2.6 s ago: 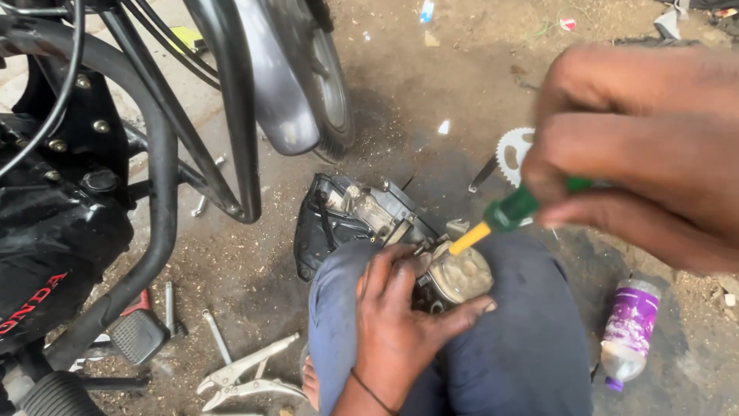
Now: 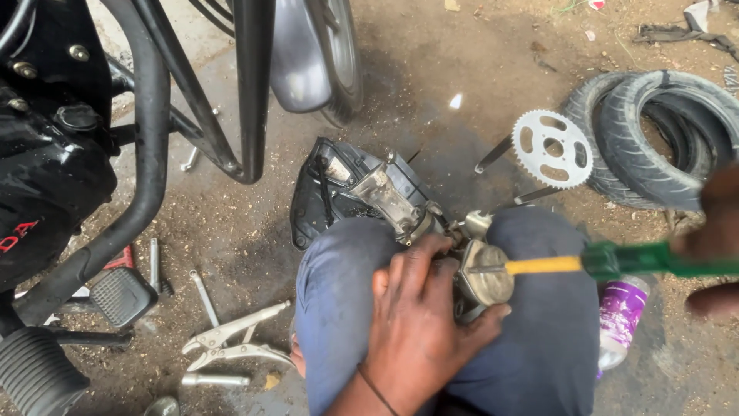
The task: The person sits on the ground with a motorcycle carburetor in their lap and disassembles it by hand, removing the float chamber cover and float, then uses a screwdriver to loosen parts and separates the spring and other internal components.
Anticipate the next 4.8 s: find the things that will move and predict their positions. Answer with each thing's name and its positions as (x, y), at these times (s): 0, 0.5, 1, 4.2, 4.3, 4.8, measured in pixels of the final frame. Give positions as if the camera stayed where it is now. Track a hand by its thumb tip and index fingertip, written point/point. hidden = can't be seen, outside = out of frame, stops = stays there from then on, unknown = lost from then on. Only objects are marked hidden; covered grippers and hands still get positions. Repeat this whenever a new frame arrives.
metal carburetor body: (430, 237) (426, 233) (424, 231) (428, 253) (419, 245) (447, 289)
green and yellow screwdriver: hidden hidden (613, 319) (564, 320) (561, 307) (555, 268)
round metal carburetor cover: (486, 273) (483, 272) (480, 270) (482, 289) (473, 281) (520, 339)
left hand: (498, 316)/(455, 261) (490, 312)/(451, 261) (487, 309)/(449, 262) (496, 325)/(454, 283) (494, 325)/(446, 280) (527, 364)/(451, 291)

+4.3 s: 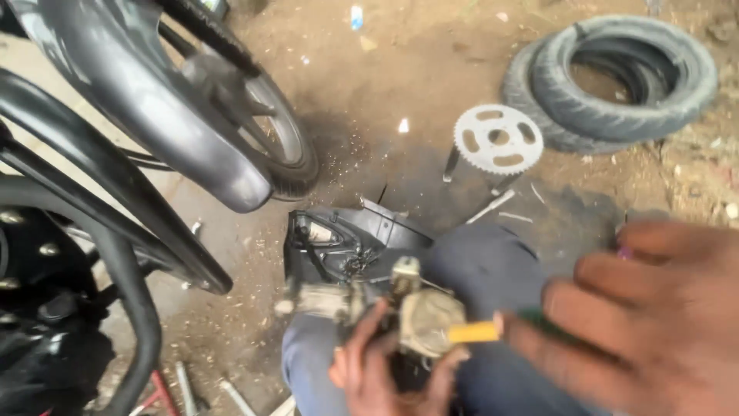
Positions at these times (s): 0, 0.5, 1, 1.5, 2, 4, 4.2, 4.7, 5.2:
metal carburetor body: (367, 306) (390, 358) (402, 331) (404, 329) (352, 357) (344, 335) (347, 349) (356, 338) (366, 340)
green and yellow screwdriver: (514, 328) (494, 289) (514, 251) (496, 244) (431, 283) (553, 395) (556, 406) (500, 362) (539, 376)
round metal carburetor cover: (432, 321) (482, 380) (485, 368) (486, 354) (432, 369) (415, 340) (417, 350) (426, 335) (437, 340)
left hand: (468, 359)/(404, 333) (499, 403)/(398, 355) (502, 390)/(431, 366) (497, 370)/(437, 365) (469, 359)/(390, 384) (430, 370)/(389, 347) (431, 367)/(392, 353) (440, 360)/(402, 342) (456, 367)/(408, 352)
right hand: (595, 351)/(528, 320) (539, 340)/(467, 279) (545, 351)/(464, 258) (532, 322)/(456, 251) (463, 323)/(408, 295) (591, 366)/(559, 353) (559, 396)/(533, 377) (565, 402)/(513, 360) (570, 381)/(543, 342)

